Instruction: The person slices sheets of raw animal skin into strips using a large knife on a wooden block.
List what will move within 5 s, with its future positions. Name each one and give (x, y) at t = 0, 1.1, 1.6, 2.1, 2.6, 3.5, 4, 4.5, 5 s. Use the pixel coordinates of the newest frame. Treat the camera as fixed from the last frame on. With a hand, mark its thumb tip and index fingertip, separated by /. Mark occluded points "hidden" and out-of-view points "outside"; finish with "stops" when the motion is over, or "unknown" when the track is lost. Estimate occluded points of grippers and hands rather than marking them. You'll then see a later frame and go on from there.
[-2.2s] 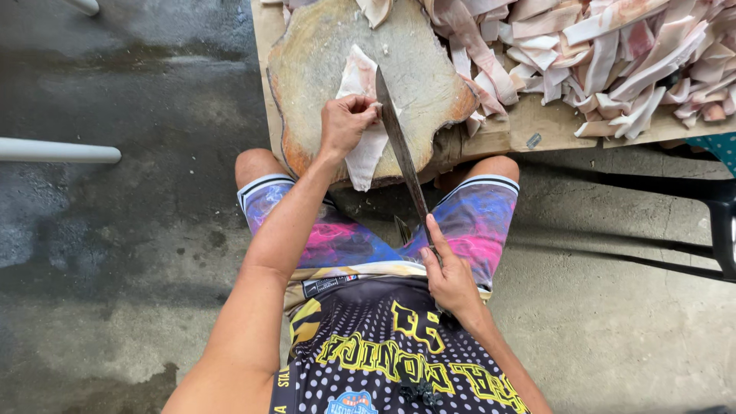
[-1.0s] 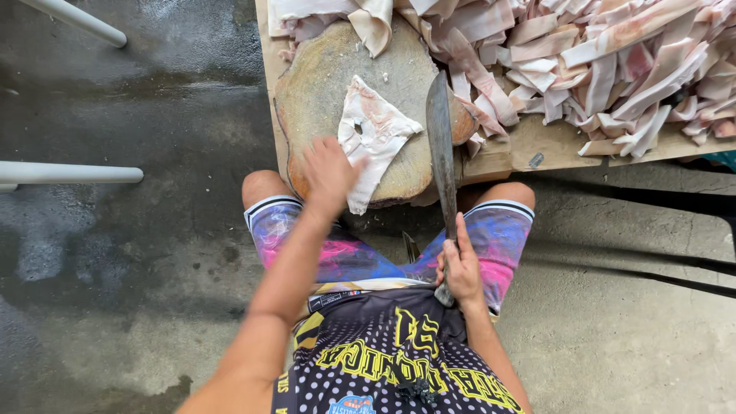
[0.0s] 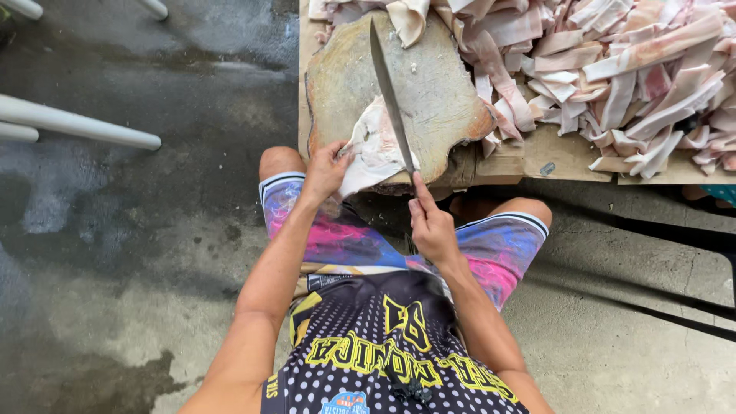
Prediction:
large knife: (396, 115) (382, 106) (481, 108) (433, 106) (381, 161) (470, 147) (466, 147) (432, 119) (436, 113)
irregular white skin piece: (374, 149) (374, 141) (376, 141) (365, 149) (336, 142) (350, 117) stops
small bunch of skin strips: hidden (422, 108) (422, 108) (451, 106) (442, 105) stops
small skin scrap: hidden hidden hidden (387, 145) (387, 145) (410, 121) (423, 107) (417, 142) (413, 134)
left hand: (353, 155)/(354, 145) (356, 143)/(353, 136) (355, 139)/(353, 135) (350, 142)/(349, 136) (323, 144)/(320, 119) (411, 120)/(411, 112) (414, 116)/(415, 116) (399, 140)/(400, 133) (397, 144)/(394, 142)
right hand: (413, 205)/(419, 174) (407, 196)/(410, 169) (436, 207)/(454, 186) (437, 190)/(445, 163) (412, 228)/(415, 201) (456, 226)/(474, 202) (454, 226)/(470, 200) (432, 212)/(443, 186) (436, 214)/(450, 188)

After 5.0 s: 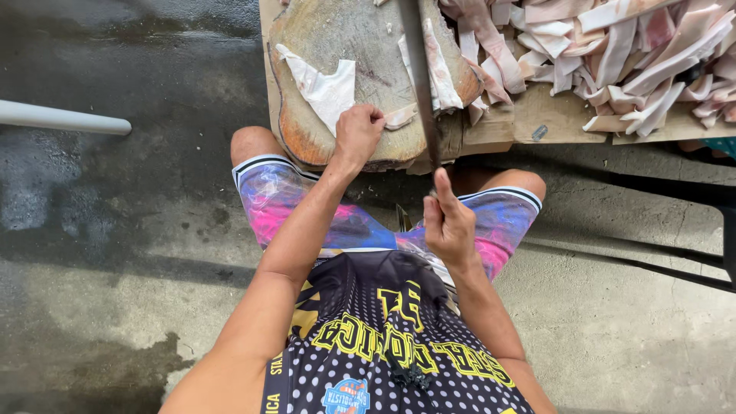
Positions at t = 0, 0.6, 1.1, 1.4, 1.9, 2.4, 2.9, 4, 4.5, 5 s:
large knife: (423, 92) (442, 77) (399, 120) (399, 119) (356, 107) (380, 105) (384, 141) (398, 104) (363, 99) (369, 114)
irregular white skin piece: (325, 90) (325, 90) (338, 111) (350, 117) (350, 115) (355, 112) (338, 104) (362, 125) (372, 136) (375, 139)
small skin scrap: (399, 116) (405, 124) (394, 138) stops
left hand: (383, 124)/(380, 121) (405, 117)/(404, 111) (318, 89)/(290, 68) (331, 104)/(306, 85) (337, 107)/(315, 89) (332, 108)/(319, 94) (322, 106)/(310, 84) (353, 135)/(358, 139) (363, 152)/(363, 158) (366, 152)/(363, 158)
right hand: (427, 203)/(440, 176) (435, 186)/(448, 156) (407, 202)/(416, 171) (410, 197)/(418, 167) (380, 199)/(383, 170) (394, 213)/(402, 191) (408, 220)/(415, 190) (410, 193)/(419, 163) (385, 202)/(392, 170) (384, 204)/(389, 172)

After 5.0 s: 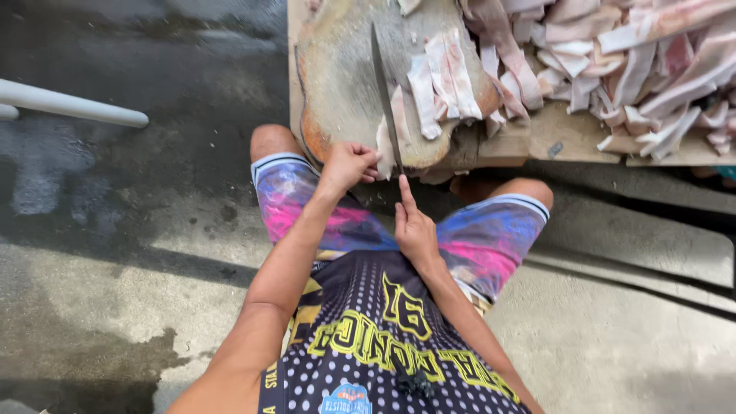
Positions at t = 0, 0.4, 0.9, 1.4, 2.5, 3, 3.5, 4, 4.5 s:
large knife: (388, 109) (456, 82) (528, 110) (504, 104) (645, 119) (476, 125) (494, 108) (488, 100) (487, 82)
irregular white skin piece: (390, 136) (406, 117) (423, 117) (399, 100) hidden hidden hidden hidden hidden
small bunch of skin strips: (452, 76) (452, 76) (481, 42) hidden hidden hidden hidden hidden hidden
left hand: (380, 148)/(377, 154) (403, 143)/(404, 127) (400, 126)/(468, 125) (423, 145)/(437, 137) (426, 9)/outside outside outside outside (367, 144)/(370, 127)
right hand: (397, 200)/(404, 168) (444, 191)/(461, 162) (486, 204)/(514, 181) (479, 197)/(500, 170) (564, 204)/(601, 185) (463, 209)/(481, 181) (475, 197)/(494, 171) (471, 191)/(491, 164) (462, 190)/(485, 158)

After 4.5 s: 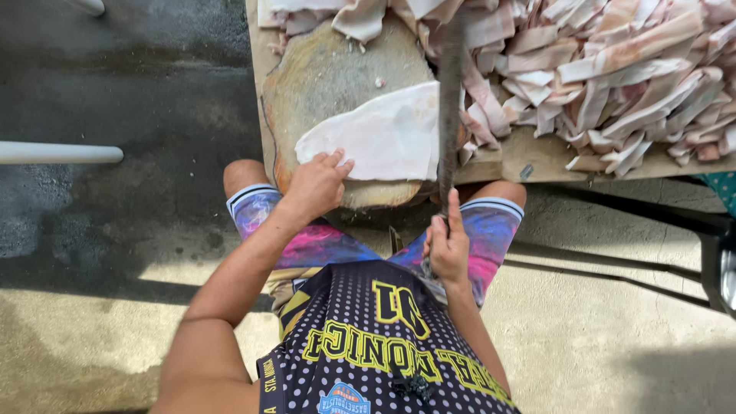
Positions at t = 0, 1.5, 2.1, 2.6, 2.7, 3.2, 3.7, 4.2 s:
large knife: (449, 121) (398, 134) (448, 125) (447, 128) (478, 148) (416, 120) (373, 136) (381, 133)
long white skin sheet: (379, 136) (361, 154) (354, 161) (358, 154) (355, 159) (353, 162) (351, 159) (355, 156)
bunch of white skin strips: hidden hidden (412, 138) (412, 138) (412, 138) (404, 141) (411, 123) (411, 123)
left hand: (342, 183)/(344, 166) (309, 185)/(306, 167) (310, 189)/(305, 172) (314, 184)/(310, 165) (314, 183)/(309, 165) (315, 180)/(311, 161) (322, 175)/(319, 157) (331, 159)/(329, 147)
right hand: (434, 221)/(453, 190) (411, 223)/(419, 199) (433, 234)/(453, 211) (440, 245)/(460, 221) (437, 255)/(459, 250) (430, 222)/(440, 193) (399, 215)/(399, 188) (399, 228)/(408, 203)

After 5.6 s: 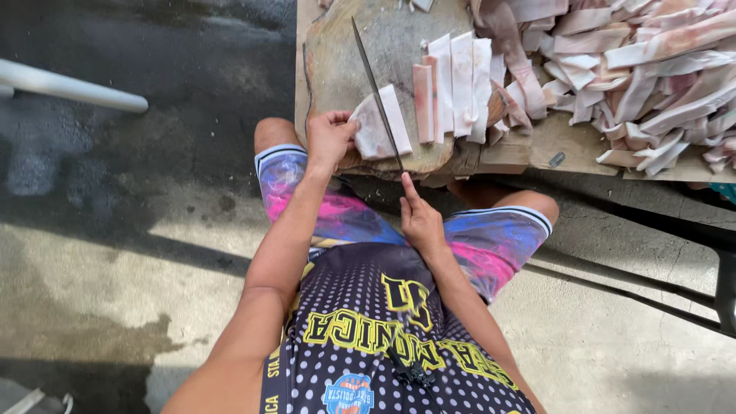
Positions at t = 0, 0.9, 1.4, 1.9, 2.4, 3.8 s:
large knife: (381, 103) (400, 115) (410, 108) (411, 109) (488, 97) (477, 115)
long white skin sheet: (377, 127) (382, 121) (381, 135) (383, 134) (404, 117) hidden
bunch of white skin strips: (457, 87) (457, 87) (457, 87) (457, 87) (457, 87) (450, 69)
left hand: (357, 124)/(356, 121) (374, 124)/(369, 115) (355, 140)/(360, 97) (392, 153)/(370, 142) (394, 146)/(428, 101) (452, 91)/(465, 79)
right hand: (404, 201)/(409, 173) (412, 196)/(420, 166) (417, 198)/(428, 170) (416, 199)/(430, 170) (463, 199)/(485, 173) (461, 202)/(481, 177)

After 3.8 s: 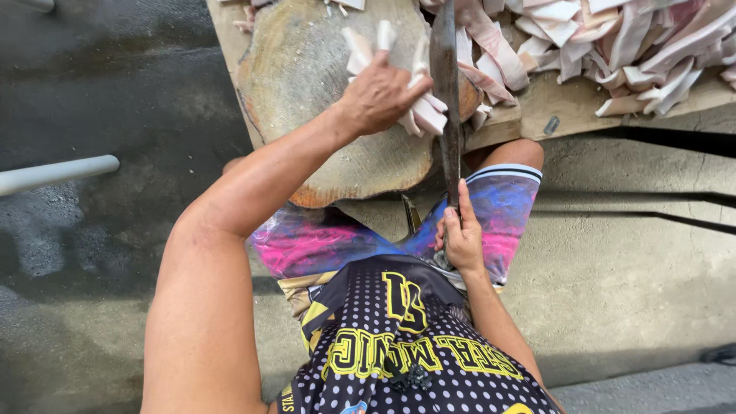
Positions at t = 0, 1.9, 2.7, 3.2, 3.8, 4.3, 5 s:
large knife: (447, 115) outside (683, 74) (627, 76) (506, 88) (418, 130) (422, 142)
white skin strip: hidden (353, 140) outside hidden hidden hidden hidden
left hand: (413, 95)/(423, 80) outside (605, 7)/outside outside outside (332, 174)/(337, 142) (298, 144)/(302, 127)
right hand: (448, 214)/(464, 182) (706, 112)/outside (606, 188)/(648, 159) (563, 181)/(595, 154) (486, 212)/(509, 177) (432, 227)/(445, 191) (434, 214)/(444, 181)

